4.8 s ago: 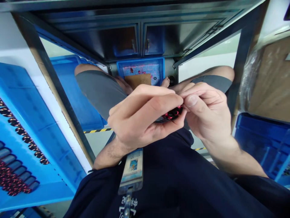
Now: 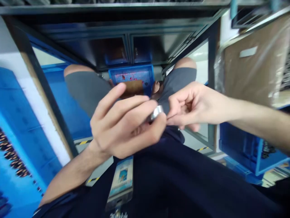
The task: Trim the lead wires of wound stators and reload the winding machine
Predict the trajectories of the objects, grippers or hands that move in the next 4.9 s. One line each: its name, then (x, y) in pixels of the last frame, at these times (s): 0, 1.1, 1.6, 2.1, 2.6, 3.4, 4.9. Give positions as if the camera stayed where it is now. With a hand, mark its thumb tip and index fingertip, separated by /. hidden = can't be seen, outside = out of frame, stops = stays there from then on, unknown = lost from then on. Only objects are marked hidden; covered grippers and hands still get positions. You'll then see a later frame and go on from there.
red-wound stator: (155, 114) (133, 85) (141, 83) (125, 78) (130, 82) (147, 97) (130, 83)
wire cutters with teal handles: hidden (220, 47) (193, 63) (157, 97) (158, 96) (170, 78) (168, 86)
left hand: (151, 114)/(161, 113) (146, 94)/(131, 77) (154, 98)/(140, 76) (126, 83)/(122, 83) (136, 86)/(130, 88) (154, 111)/(142, 83) (133, 91)/(126, 82)
right hand: (156, 123)/(170, 121) (179, 74)/(180, 60) (146, 80)/(148, 83) (159, 107)/(142, 81) (158, 107)/(143, 85) (148, 105)/(145, 87) (157, 101)/(147, 79)

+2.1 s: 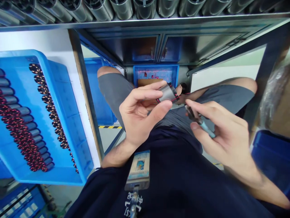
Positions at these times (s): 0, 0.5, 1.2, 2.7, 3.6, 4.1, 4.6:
red-wound stator: (168, 94) (173, 100) (185, 116) (171, 101) (145, 112) outside (5, 106)
wire cutters with teal handles: (196, 117) (195, 115) (224, 105) (214, 110) hidden hidden (156, 128)
left hand: (173, 104)/(160, 96) (182, 109)/(168, 103) (187, 130)/(182, 100) (172, 109)/(168, 99) (151, 124)/(142, 111) (12, 140)/(1, 141) (22, 100)/(14, 105)
right hand: (191, 125)/(185, 100) (189, 123)/(183, 103) (186, 126)/(185, 106) (191, 119)/(189, 96) unknown

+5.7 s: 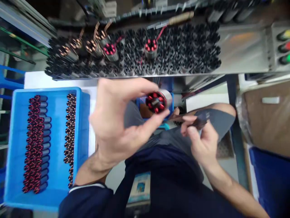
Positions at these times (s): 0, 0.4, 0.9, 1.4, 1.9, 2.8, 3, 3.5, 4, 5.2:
red-wound stator: (158, 101) (158, 124) (151, 113) (154, 114) (166, 125) (167, 126) (167, 129) (168, 124) (157, 116) (42, 116)
wire cutters with teal handles: (199, 121) (192, 123) (173, 132) (174, 128) (183, 116) (187, 121) (187, 123) (193, 127) (179, 129) hidden
left hand: (168, 117)/(160, 82) (168, 135)/(163, 119) (151, 121)/(147, 112) (157, 121)/(153, 117) (170, 139)/(160, 110) (170, 139)/(169, 120) (181, 141)/(175, 121) (171, 131)/(173, 123) (163, 121)/(159, 113) (56, 111)/(48, 113)
right hand: (183, 126)/(179, 119) (162, 125)/(163, 127) (170, 136)/(160, 122) (171, 133)/(161, 120) (161, 135)/(163, 116) (165, 132)/(167, 115) (165, 129)/(165, 124) (167, 128)/(172, 129) (176, 131)/(171, 129) unknown

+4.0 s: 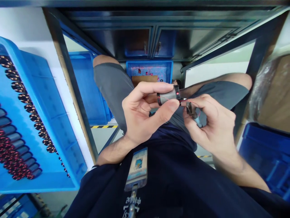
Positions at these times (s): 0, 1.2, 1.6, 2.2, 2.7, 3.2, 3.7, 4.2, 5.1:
red-wound stator: (169, 96) outside hidden hidden hidden hidden hidden hidden hidden
red-wound stator: hidden hidden outside outside (180, 107) (168, 88) (172, 95) (184, 112) (188, 112)
wire cutters with teal handles: (194, 112) hidden (165, 113) (188, 118) (269, 116) (205, 115) (195, 115) (230, 99) (270, 123)
left hand: (180, 105)/(173, 90) outside outside unknown

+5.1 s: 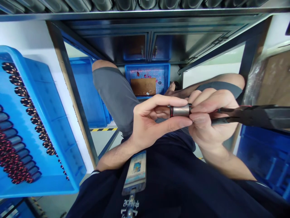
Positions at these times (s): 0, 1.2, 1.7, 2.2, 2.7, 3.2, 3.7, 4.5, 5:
red-wound stator: (180, 111) (159, 98) outside hidden hidden hidden hidden hidden hidden
red-wound stator: outside outside outside outside outside (184, 109) (162, 102) (149, 95) (170, 109)
wire cutters with teal handles: (242, 115) (180, 112) (172, 121) (164, 128) (158, 134) (257, 113) (225, 106) (175, 113) (198, 95)
left hand: (197, 135)/(185, 107) (169, 113)/(161, 106) outside outside outside unknown
right hand: (188, 115)/(192, 115) (176, 116)/(171, 114) unknown

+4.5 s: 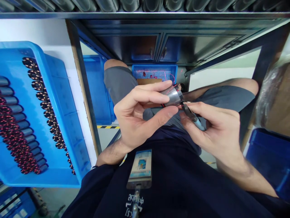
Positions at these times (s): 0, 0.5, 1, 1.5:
red-wound stator: (173, 96) (189, 112) (185, 113) (188, 114)
wire cutters with teal handles: (191, 115) (224, 98) (231, 113) (242, 94)
left hand: (178, 112)/(167, 100) (193, 133)/(189, 90) (196, 139)/(196, 104) (197, 139)/(199, 104)
right hand: (183, 119)/(173, 108) (184, 122)/(184, 99) (189, 115)/(188, 114) (191, 121)/(194, 91)

